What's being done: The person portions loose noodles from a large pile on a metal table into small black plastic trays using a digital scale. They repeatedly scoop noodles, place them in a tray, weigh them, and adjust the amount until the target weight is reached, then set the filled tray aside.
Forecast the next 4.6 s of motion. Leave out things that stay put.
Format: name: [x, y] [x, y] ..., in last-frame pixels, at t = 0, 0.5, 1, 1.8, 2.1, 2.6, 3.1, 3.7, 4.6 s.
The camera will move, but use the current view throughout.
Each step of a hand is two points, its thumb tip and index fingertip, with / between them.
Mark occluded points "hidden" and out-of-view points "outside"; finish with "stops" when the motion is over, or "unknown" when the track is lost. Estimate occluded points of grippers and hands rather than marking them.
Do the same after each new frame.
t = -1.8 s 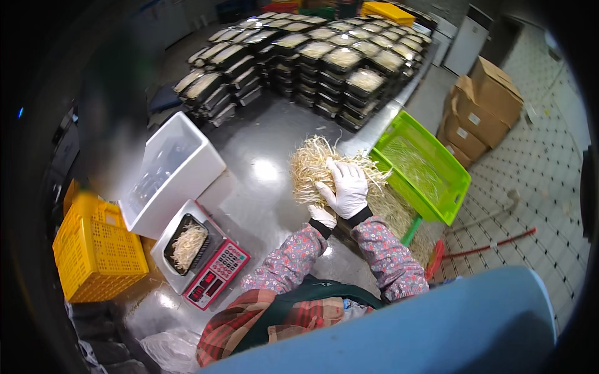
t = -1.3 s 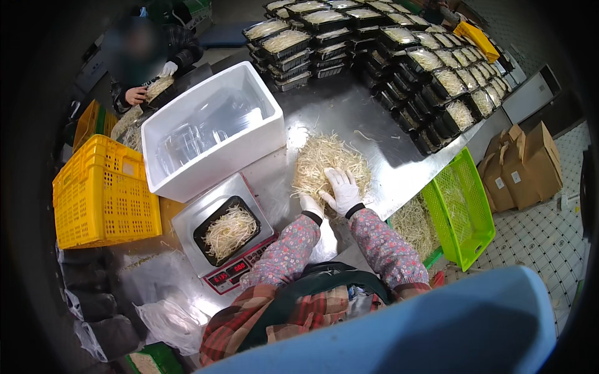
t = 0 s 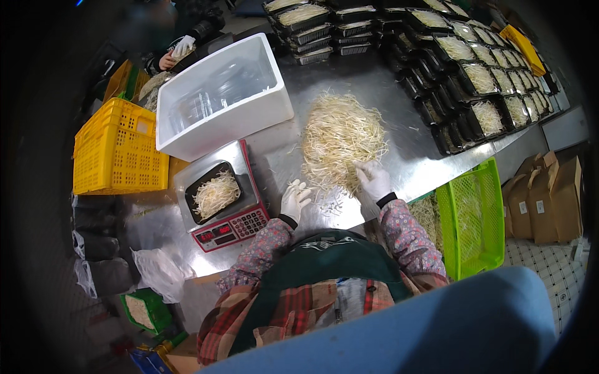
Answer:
left hand: [293, 185]/[297, 180] [290, 185]/[294, 178] [292, 184]/[296, 180] [287, 186]/[292, 178] [288, 186]/[292, 178] [292, 182]/[294, 175] [289, 185]/[290, 177] [290, 186]/[292, 178] [321, 197]/[326, 180]
right hand: [357, 173]/[356, 164] [328, 136]/[332, 130] [425, 167]/[426, 167] [332, 157]/[330, 149] [434, 175]/[437, 165] [385, 188]/[387, 168] [357, 169]/[358, 159] [372, 170]/[370, 162] [348, 196]/[345, 185]

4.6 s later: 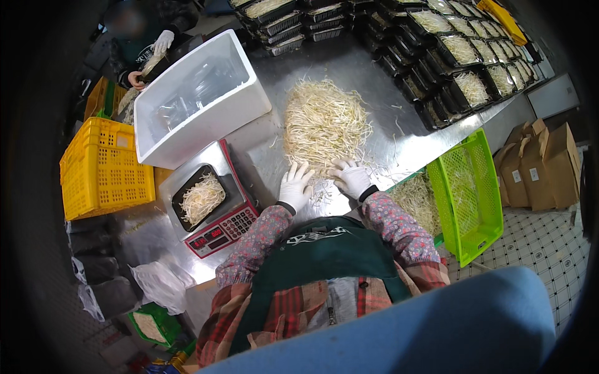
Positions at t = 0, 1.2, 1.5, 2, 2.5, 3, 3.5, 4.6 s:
left hand: [310, 188]/[312, 170] [308, 214]/[309, 195] [304, 213]/[306, 200] [308, 204]/[307, 190] [306, 153]/[305, 131] [291, 170]/[290, 161] [282, 173]/[279, 162] [305, 166]/[302, 150]
right hand: [337, 184]/[332, 173] [324, 159]/[314, 138] [338, 184]/[325, 168] [363, 181]/[350, 170] [333, 156]/[324, 134] [348, 155]/[338, 144] [411, 177]/[412, 173] [327, 167]/[323, 148]

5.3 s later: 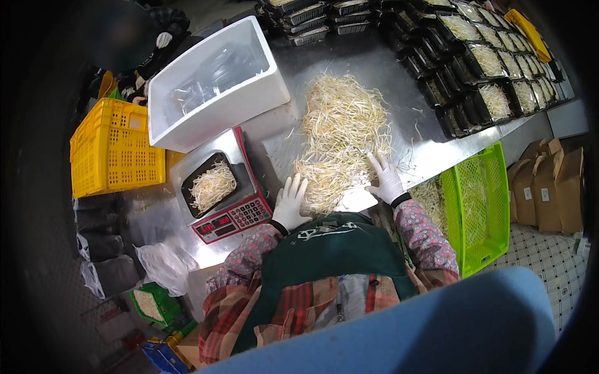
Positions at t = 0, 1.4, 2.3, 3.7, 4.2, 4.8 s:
small bunch of pale noodles: hidden [311, 172] [320, 164] [328, 169] [326, 166] [399, 138]
left hand: [310, 219]/[305, 180] [299, 187]/[297, 168] [312, 164]/[309, 156] [295, 184]/[295, 173] [297, 177]/[297, 170] [398, 143]/[388, 130]
right hand: [367, 191]/[369, 155] [349, 129]/[350, 118] [323, 165]/[325, 154] [351, 157]/[362, 139] [354, 160]/[360, 138] [399, 155]/[407, 125]

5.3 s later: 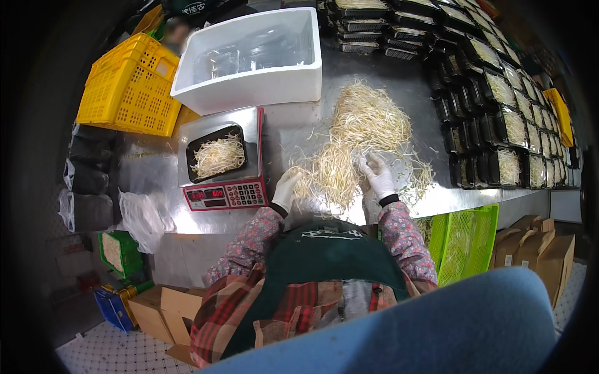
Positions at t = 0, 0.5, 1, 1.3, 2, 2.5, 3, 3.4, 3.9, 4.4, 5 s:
small bunch of pale noodles: [333, 172] [329, 173] [324, 164] [328, 170] [328, 172] [330, 174] [329, 174] [324, 165] [325, 170] [329, 162] [304, 148]
left hand: [302, 173]/[302, 168] [312, 173]/[309, 161] [321, 171]/[299, 154] [304, 171]/[292, 157] [288, 174]/[286, 166] [286, 177]/[284, 169] [291, 174]/[289, 165] [317, 176]/[313, 166] [309, 202]/[314, 162] [303, 172]/[300, 159] [290, 166]/[284, 154]
right hand: [356, 166]/[367, 154] [358, 173]/[363, 158] [333, 173]/[342, 151] [358, 167]/[363, 151] [365, 167]/[367, 156] [378, 168]/[379, 161] [362, 174]/[374, 161] [333, 168]/[335, 151] [338, 202]/[344, 158] [366, 173]/[368, 162] [342, 165]/[346, 164]

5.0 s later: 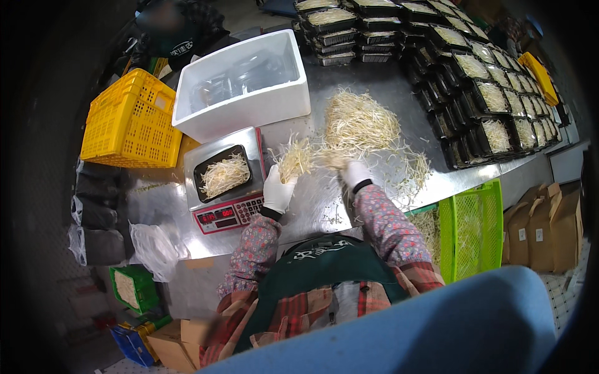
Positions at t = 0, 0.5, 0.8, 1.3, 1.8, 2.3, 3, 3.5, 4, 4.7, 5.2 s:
small bunch of pale noodles: [304, 158] [332, 184] [326, 186] [326, 186] [326, 186] [326, 183] [323, 179] [320, 182] [336, 180] [326, 167] [374, 150]
left hand: [294, 176]/[287, 166] [309, 197]/[321, 174] [304, 204]/[291, 192] [309, 199]/[300, 189] [304, 201]/[300, 190] [304, 202]/[301, 191] [305, 196]/[305, 189] [306, 201]/[305, 189] [306, 201]/[306, 190] [307, 199]/[307, 189] [305, 202]/[308, 195]
right hand: [342, 171]/[347, 170] [345, 178]/[351, 166] [348, 174]/[355, 160] [360, 170]/[360, 166] [341, 176]/[352, 161] [339, 177]/[345, 158] [324, 195]/[342, 160] [320, 177]/[323, 169] [409, 210]/[409, 206] [333, 187]/[340, 157] [378, 166]/[380, 157]

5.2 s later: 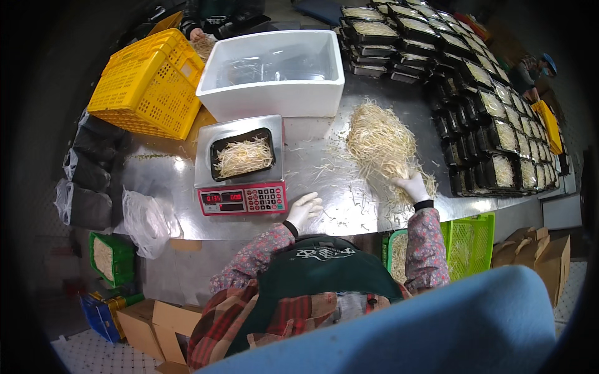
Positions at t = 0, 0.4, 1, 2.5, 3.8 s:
small bunch of pale noodles: [393, 165] [376, 166] [324, 178] [332, 177] [354, 175]
left hand: [317, 201]/[320, 194] [347, 194]/[335, 180] [321, 181]/[333, 178] [324, 184]/[335, 177] [308, 164]/[314, 159]
right hand: [394, 181]/[397, 174] [370, 180]/[373, 167] [337, 180]/[341, 169] [345, 180]/[347, 167] [387, 170]/[353, 160]

